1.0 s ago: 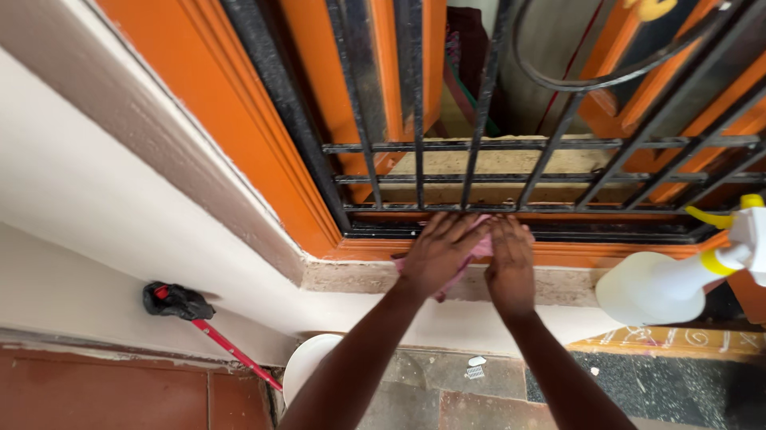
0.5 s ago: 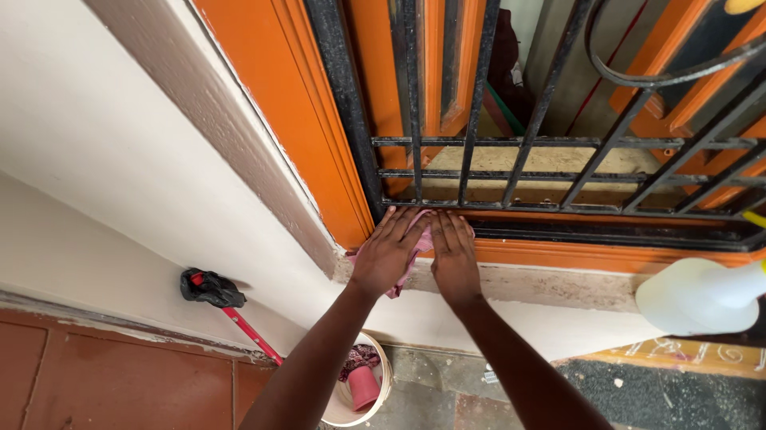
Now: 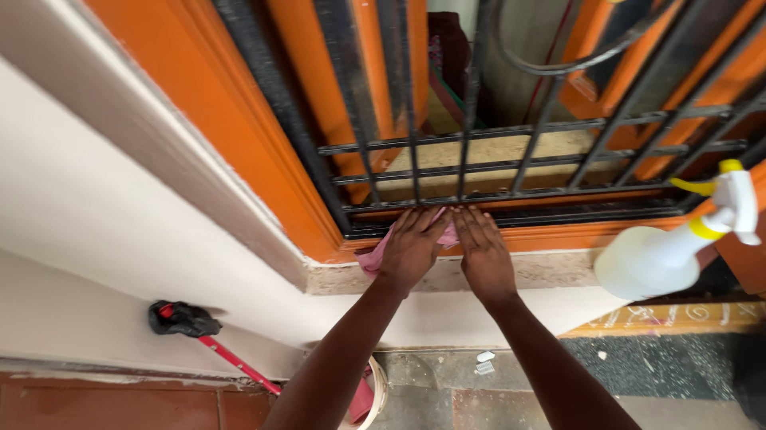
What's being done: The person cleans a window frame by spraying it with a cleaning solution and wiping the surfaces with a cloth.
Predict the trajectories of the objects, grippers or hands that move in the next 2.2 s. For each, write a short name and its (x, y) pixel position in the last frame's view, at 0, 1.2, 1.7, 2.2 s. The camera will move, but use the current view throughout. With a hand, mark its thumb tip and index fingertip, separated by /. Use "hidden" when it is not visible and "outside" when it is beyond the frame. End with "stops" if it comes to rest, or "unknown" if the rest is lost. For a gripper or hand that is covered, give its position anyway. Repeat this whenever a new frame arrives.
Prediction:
pink cloth: (419, 242) (568, 225) (547, 224) (602, 218)
white and yellow spray bottle: (670, 251) (656, 249) (688, 252) (720, 245)
left hand: (440, 240)/(448, 210) (615, 223)/(630, 191) (572, 224)/(585, 194) (633, 220)/(648, 191)
right hand: (475, 245)/(456, 212) (649, 221)/(672, 193) (699, 212)/(714, 191) (742, 203)/(764, 182)

